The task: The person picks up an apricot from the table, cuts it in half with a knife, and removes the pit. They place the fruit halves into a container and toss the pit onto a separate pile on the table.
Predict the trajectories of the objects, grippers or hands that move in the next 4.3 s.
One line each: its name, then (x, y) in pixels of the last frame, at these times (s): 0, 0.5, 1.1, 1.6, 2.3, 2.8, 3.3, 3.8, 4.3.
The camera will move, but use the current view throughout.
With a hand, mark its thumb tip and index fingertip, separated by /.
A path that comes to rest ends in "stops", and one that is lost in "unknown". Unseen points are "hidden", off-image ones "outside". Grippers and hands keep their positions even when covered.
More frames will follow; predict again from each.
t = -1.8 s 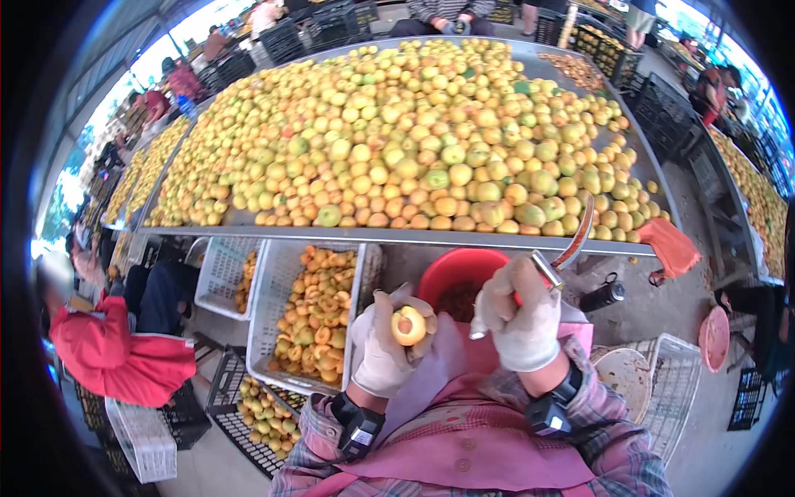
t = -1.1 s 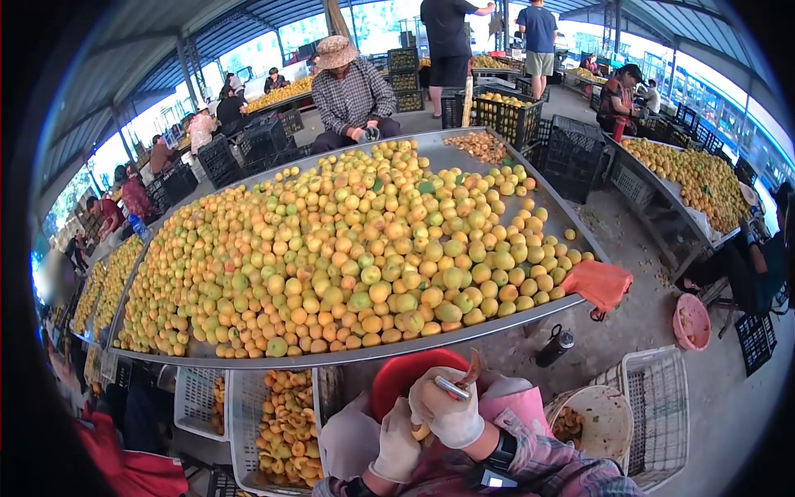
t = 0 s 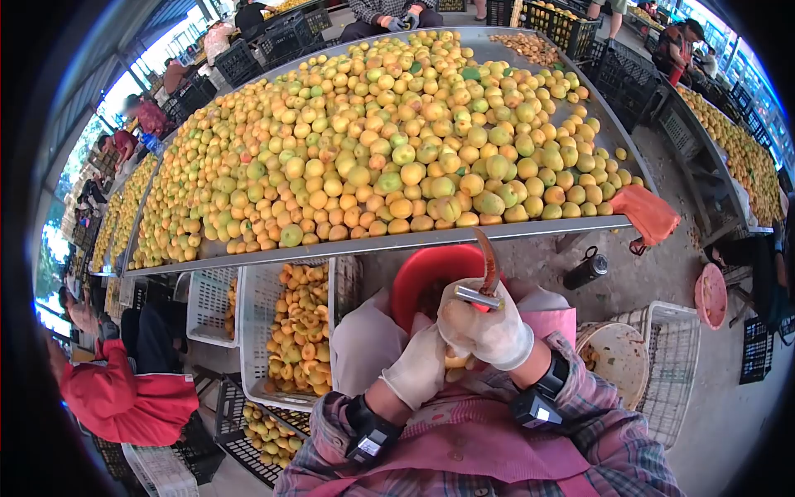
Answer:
red-handled curved pitting knife: (479, 296) (525, 249) (444, 285) (437, 290) (599, 182) (588, 172) (590, 171) (508, 233) (494, 277)
halved yellow apricot: (456, 362) (439, 327) (403, 300) (393, 299) hidden hidden hidden hidden hidden
yellow-orange apricot: hidden hidden hidden hidden hidden hidden hidden (482, 238) (439, 289)
left hand: (459, 335)/(474, 343) (449, 308)/(456, 326) (388, 272)/(412, 294) (375, 274)/(398, 286) (283, 349)/(282, 349) (314, 319)/(315, 316) (339, 262)/(347, 260) (433, 262)/(431, 245) (446, 308)/(437, 268)
right hand: (441, 319)/(451, 327) (489, 248)/(487, 277) (424, 302)/(426, 286) (417, 302)/(421, 290) (595, 182)/(600, 180) (584, 177)/(594, 169) (589, 176)/(601, 166) (483, 247)/(492, 226) (474, 294)/(473, 260)

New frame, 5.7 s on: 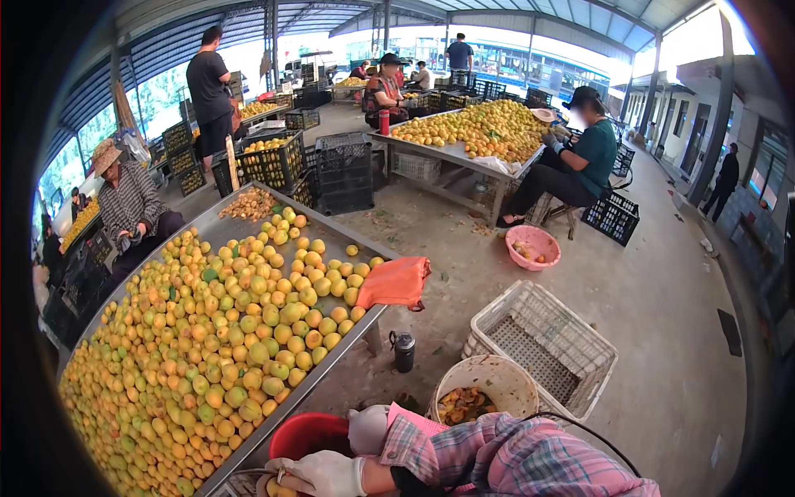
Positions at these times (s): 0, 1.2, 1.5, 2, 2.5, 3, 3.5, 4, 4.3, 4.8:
red-handled curved pitting knife: (276, 472) (282, 448) (284, 452) (288, 459) (285, 464) (283, 459) (302, 479) stops
yellow-orange apricot: (281, 488) (281, 478) (276, 476) (281, 479) (277, 482) (272, 484) (255, 493) (259, 484) (255, 477) (261, 472)
left hand: outside/(286, 488) (296, 486)/(271, 468) (295, 482)/(265, 466) (303, 487)/(271, 471) unknown
right hand: (286, 481)/(277, 469) (276, 462)/(284, 465) (280, 462)/(287, 470) (291, 472)/(304, 482) (294, 481)/(299, 485) (289, 478)/(279, 470) (307, 489)/(296, 474) (303, 482)/(311, 492) (301, 474)/outside (304, 470)/(301, 494)

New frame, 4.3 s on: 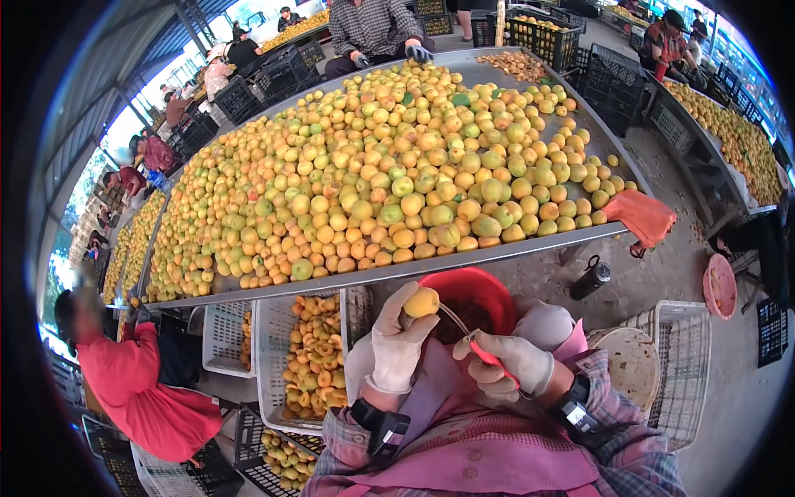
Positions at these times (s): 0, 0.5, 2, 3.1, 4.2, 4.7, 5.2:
red-handled curved pitting knife: (473, 343) (476, 340) (478, 312) (476, 333) (476, 333) (476, 333) (485, 335)
yellow-orange apricot: (421, 303) (431, 302) (420, 302) (442, 318) (439, 320) (441, 317) (451, 317)
left hand: (436, 320)/(416, 285) (445, 314)/(427, 288) (407, 306)/(425, 289) (451, 330)/(453, 301) (455, 338)/(444, 299) (449, 325)/(440, 296) (463, 332)/(449, 298)
right hand: (485, 330)/(460, 358) (488, 329)/(467, 352) (472, 330)/(469, 323) (466, 341)/(467, 325) stops

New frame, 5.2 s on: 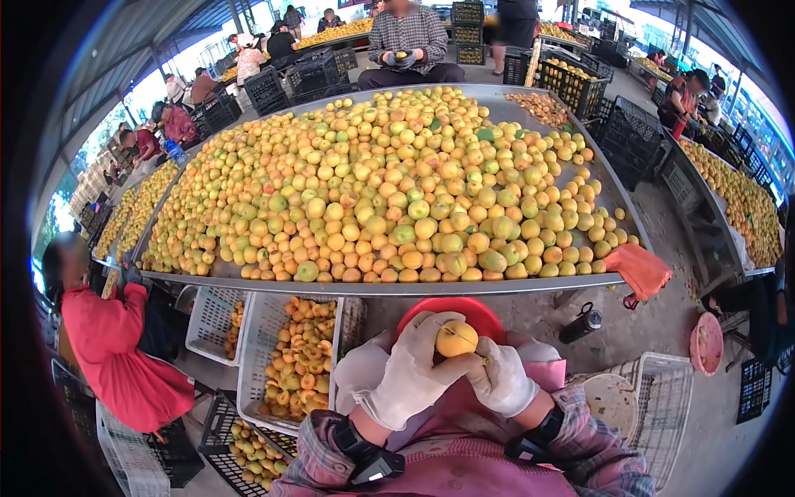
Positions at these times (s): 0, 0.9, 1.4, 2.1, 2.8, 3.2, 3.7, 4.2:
red-handled curved pitting knife: (483, 360) (469, 361) (465, 378) (473, 376) (474, 369) (472, 368) (469, 365) (467, 363)
yellow-orange apricot: (456, 339) (451, 344) (445, 361) (447, 358) (456, 351) (449, 346) stops
left hand: (465, 354)/(457, 321) (468, 353)/(451, 338) (460, 371)/(451, 355) (463, 378)/(452, 346) (457, 362)/(460, 343) (453, 361)/(450, 334) (456, 359)/(440, 323) (462, 358)/(438, 333)
right hand: (460, 364)/(469, 345) (450, 376)/(444, 321) (446, 391)/(427, 346) (451, 383)/(451, 328) (453, 373)/(462, 318) (449, 372)/(453, 318) (449, 369)/(447, 315) (444, 370)/(437, 324)

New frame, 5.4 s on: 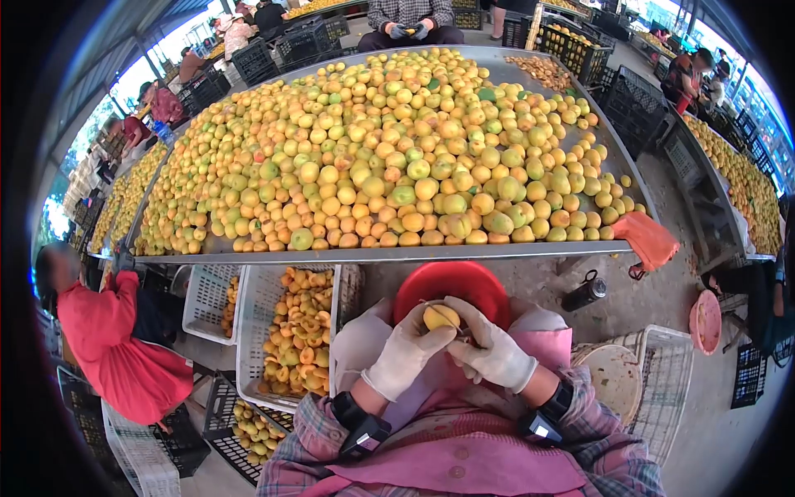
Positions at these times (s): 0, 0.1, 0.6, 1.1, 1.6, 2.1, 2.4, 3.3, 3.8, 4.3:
red-handled curved pitting knife: (465, 335) (465, 333) (541, 300) (513, 272) (565, 291) (554, 304) (564, 293) (542, 288) (475, 327) (533, 276)
yellow-orange apricot: (441, 318) (443, 317) (434, 322) (434, 331) (436, 329) (454, 344) (460, 351) (458, 355) (443, 353) (459, 352)
left hand: (449, 329)/(449, 312) (447, 330)/(449, 313) (426, 327)/(442, 305) (407, 306)/(447, 309) (415, 302)/(447, 308) (433, 311)/(473, 325) (454, 327)/(481, 332) (470, 359)/(469, 343) (457, 344)/(461, 329) (462, 330)/(470, 336)
right hand: (451, 351)/(451, 301) (452, 347)/(450, 299) (534, 270)/(515, 256) (505, 272)/(503, 261) (538, 266)/(530, 308) (514, 284)/(510, 318) (513, 293)/(529, 311) (508, 274)/(511, 310) (440, 308)/(452, 331) (512, 255)/(510, 295)

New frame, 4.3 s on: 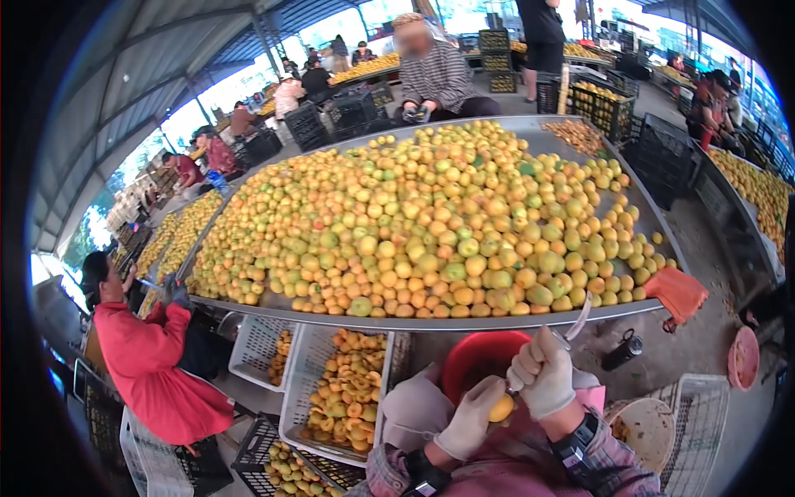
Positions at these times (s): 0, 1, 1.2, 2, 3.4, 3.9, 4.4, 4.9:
red-handled curved pitting knife: (563, 343) (551, 351) (543, 354) (530, 376) (565, 387) (557, 368) (583, 335) (537, 368)
yellow-orange apricot: (499, 408) (494, 398) (481, 377) (477, 384) (498, 396) (496, 393) (499, 400) (493, 406)
left hand: (503, 389)/(510, 394) (498, 388)/(504, 379) (497, 390)/(493, 363) (492, 403)/(483, 368) (517, 410)/(508, 380) (516, 402)/(505, 377) (497, 396)/(510, 378) (498, 398)/(506, 392)
right hand: (545, 326)/(543, 359) (526, 341)/(522, 364) (521, 353)/(513, 358) (515, 369)/(504, 371) (535, 368)/(532, 392) (524, 360)/(528, 372) (571, 319)/(562, 356) (498, 372)/(508, 379)

